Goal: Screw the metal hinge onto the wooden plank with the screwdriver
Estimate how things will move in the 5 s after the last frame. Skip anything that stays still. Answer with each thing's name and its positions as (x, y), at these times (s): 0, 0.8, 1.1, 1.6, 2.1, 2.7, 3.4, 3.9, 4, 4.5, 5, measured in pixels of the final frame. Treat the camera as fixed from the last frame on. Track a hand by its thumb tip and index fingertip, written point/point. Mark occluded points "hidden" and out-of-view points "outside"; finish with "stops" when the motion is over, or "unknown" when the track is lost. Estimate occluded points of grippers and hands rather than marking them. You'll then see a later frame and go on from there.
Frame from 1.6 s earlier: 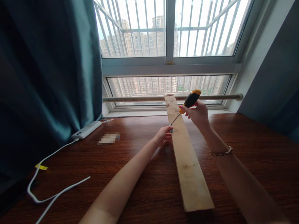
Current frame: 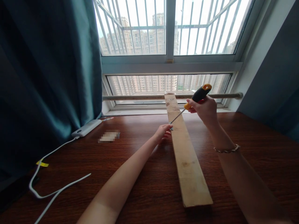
black and yellow screwdriver: (192, 103) (186, 107) (186, 108) (186, 107) (187, 108) (201, 104) (194, 132) (191, 133) stops
right hand: (186, 101)/(191, 101) (182, 107)/(188, 106) (182, 111)/(185, 107) (182, 110)/(187, 104) (182, 109)/(189, 101) (200, 95)/(202, 100) (191, 129)/(194, 127) (174, 127)/(176, 127) (172, 130)/(173, 129) (172, 128)/(173, 128) (174, 121)/(175, 121)

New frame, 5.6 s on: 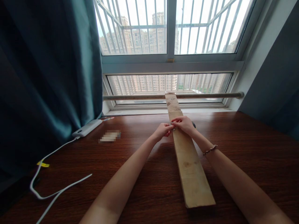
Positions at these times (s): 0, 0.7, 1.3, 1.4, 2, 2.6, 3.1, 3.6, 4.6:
small metal hinge: (171, 126) (158, 124) (145, 121) (129, 124) (110, 137) (107, 138) stops
small metal screw: hidden hidden (171, 116) (166, 120) (158, 132) (156, 133) (160, 131) hidden hidden
right hand: (173, 123)/(172, 122) (174, 121)/(171, 122) (173, 115)/(173, 115) (169, 117)/(169, 118) (160, 128)/(160, 130) (158, 132)/(158, 132) (162, 131)/(159, 129) (162, 133)/(158, 128) (153, 154)/(155, 148)

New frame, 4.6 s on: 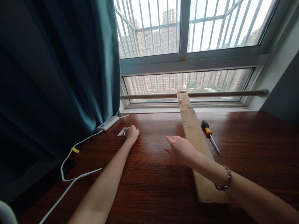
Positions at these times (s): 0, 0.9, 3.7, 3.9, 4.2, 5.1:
black and yellow screwdriver: (209, 133) (209, 133) (209, 133) (209, 133) (210, 132) (141, 133)
long wooden plank: (198, 144) (198, 144) hidden (118, 120) (113, 126) (113, 126)
right hand: (166, 149)/(168, 143) (165, 151)/(168, 147) (197, 157)/(199, 163) (210, 141)/(218, 151) (214, 143)/(218, 148) (205, 151)/(198, 164)

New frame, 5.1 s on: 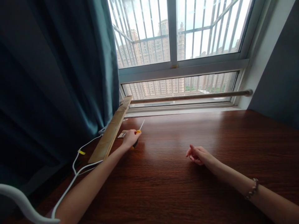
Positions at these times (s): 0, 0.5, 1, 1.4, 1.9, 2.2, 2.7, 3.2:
left hand: (141, 132)/(138, 135) (135, 135)/(133, 137) (136, 136)/(132, 136) (147, 136)/(145, 129) unknown
right hand: (190, 145)/(187, 157) (189, 145)/(187, 158) (189, 146)/(187, 158) (186, 153)/(184, 155) unknown

